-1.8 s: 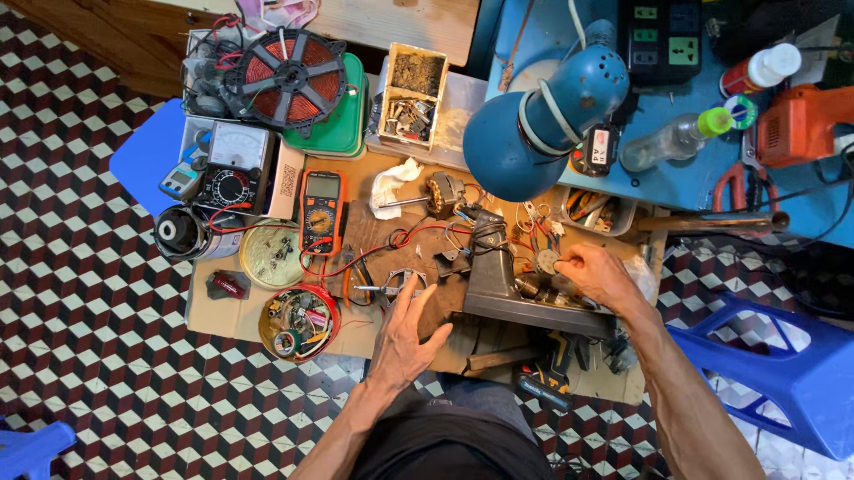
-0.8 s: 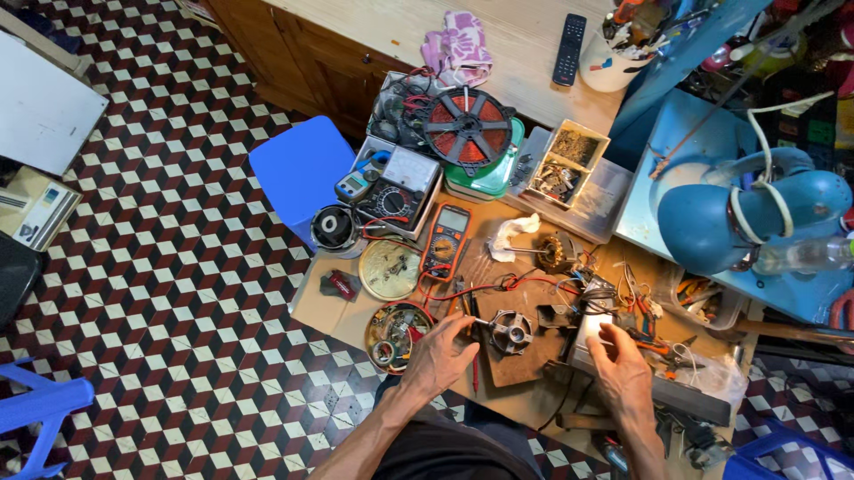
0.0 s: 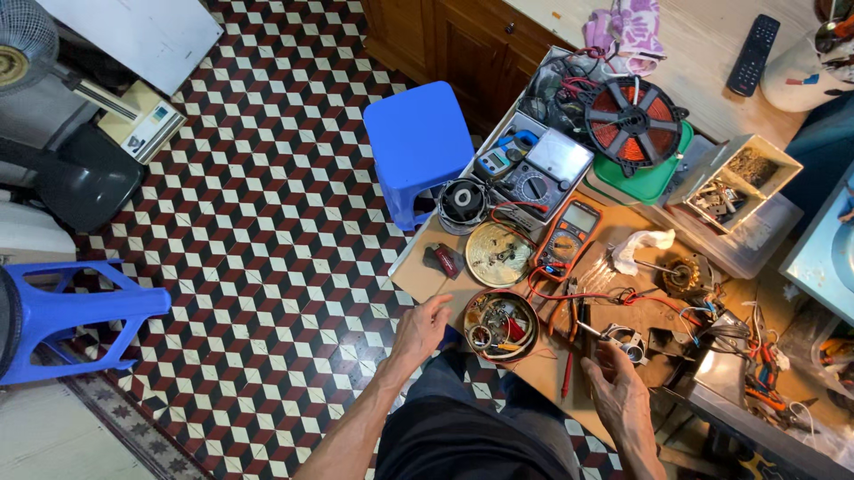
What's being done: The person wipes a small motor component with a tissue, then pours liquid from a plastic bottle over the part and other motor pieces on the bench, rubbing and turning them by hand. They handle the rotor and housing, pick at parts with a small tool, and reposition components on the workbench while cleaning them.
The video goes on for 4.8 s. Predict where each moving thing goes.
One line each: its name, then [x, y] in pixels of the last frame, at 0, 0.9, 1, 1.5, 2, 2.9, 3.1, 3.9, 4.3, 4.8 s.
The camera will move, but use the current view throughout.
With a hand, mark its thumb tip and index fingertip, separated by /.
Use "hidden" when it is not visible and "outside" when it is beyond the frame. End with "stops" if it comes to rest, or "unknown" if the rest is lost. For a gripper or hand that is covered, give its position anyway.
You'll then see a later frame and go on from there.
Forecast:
round copper induction coil in black frame: [632, 121] [632, 121] [632, 121] [632, 121] [632, 121] [620, 126] [620, 129] [673, 110] [602, 116] [599, 115]
round red tin of small parts: [500, 324] [499, 326] [498, 327] [497, 327] [486, 323] [475, 319] stops
left hand: [446, 312]/[447, 295] [467, 346]/[471, 326] [469, 350]/[470, 325] [467, 333]/[466, 303] [481, 301]/[481, 282] [599, 161]/[579, 158] [600, 158]/[580, 162] [635, 141]/[618, 146] [559, 139]/[553, 142] [594, 278]/[590, 253]
right hand: [586, 362]/[601, 345] [564, 385]/[581, 369] [564, 390]/[582, 375] [570, 396]/[587, 381] [568, 386]/[589, 375] [607, 353]/[632, 329] [608, 352]/[635, 331] [610, 346]/[632, 328] [663, 399]/[674, 390] [663, 408]/[672, 399]

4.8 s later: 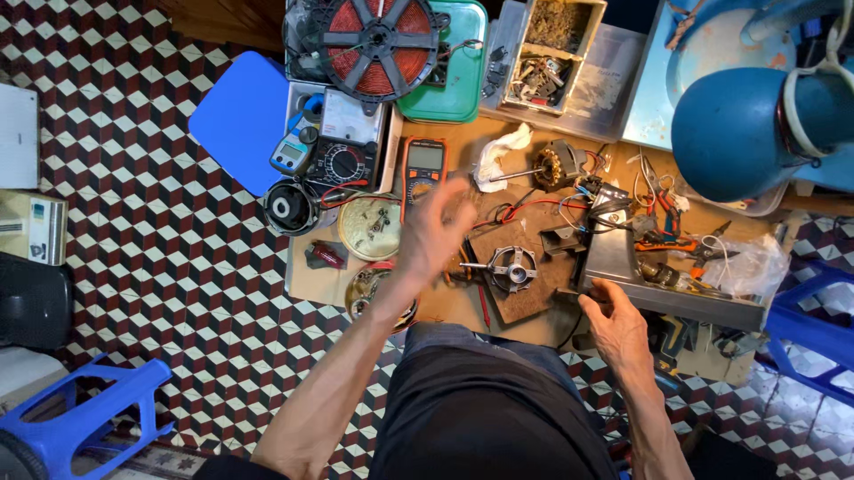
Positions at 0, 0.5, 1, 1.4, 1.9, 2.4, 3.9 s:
silver motor end housing with pin: [511, 268] [516, 269] [501, 239] [472, 206] [459, 208] [459, 208] [485, 193]
motor stator with copper windings and rotor shaft: [555, 164] [555, 164] [555, 164] [558, 165] [558, 165] [560, 165] [574, 173]
left hand: [468, 210]/[457, 184] [507, 298]/[519, 243] [513, 254]/[493, 222] [455, 212]/[457, 226] [441, 212]/[445, 220] [438, 211]/[442, 217] [464, 196]/[474, 191]
right hand: [584, 296]/[597, 279] [601, 247]/[642, 230] [595, 223]/[645, 189] [551, 202]/[573, 143] [553, 205]/[561, 145] [551, 204]/[562, 142] [557, 210]/[578, 148]

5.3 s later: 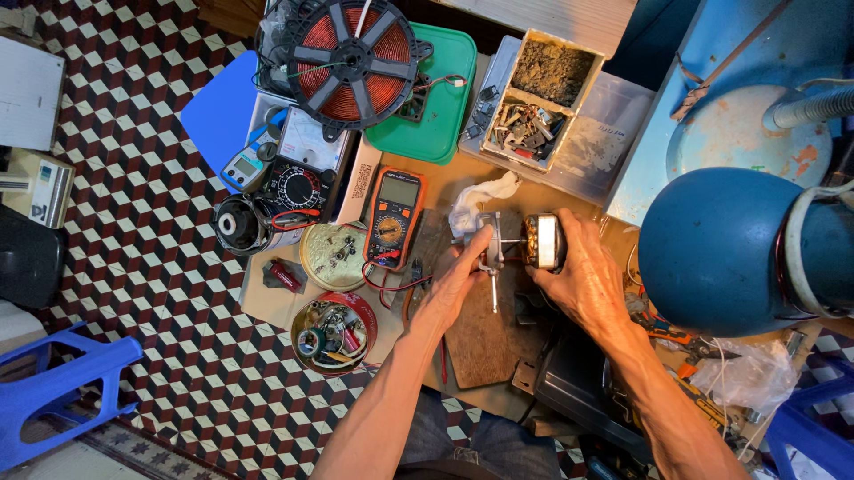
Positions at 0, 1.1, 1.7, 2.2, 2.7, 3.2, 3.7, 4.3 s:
silver motor end housing with pin: [491, 243] [512, 248] [514, 249] [512, 253] [527, 245] [548, 254] [528, 252] [520, 261]
motor stator with copper windings and rotor shaft: [543, 241] [542, 249] [544, 250] [541, 253] [553, 240] [567, 241] [555, 238] [542, 251]
left hand: [486, 234]/[487, 245] [522, 251]/[522, 238] [529, 255]/[517, 238] [530, 255]/[522, 241] [519, 234]/[535, 225] [508, 253]/[510, 233] [524, 221]/[529, 222] [542, 230]/[534, 226]
right hand: [534, 271]/[563, 208] [535, 281]/[552, 217] [538, 281]/[554, 218] [536, 281]/[551, 218] [529, 260]/[565, 212] [564, 253]/[593, 212] [533, 263]/[573, 199] [523, 277]/[583, 222]

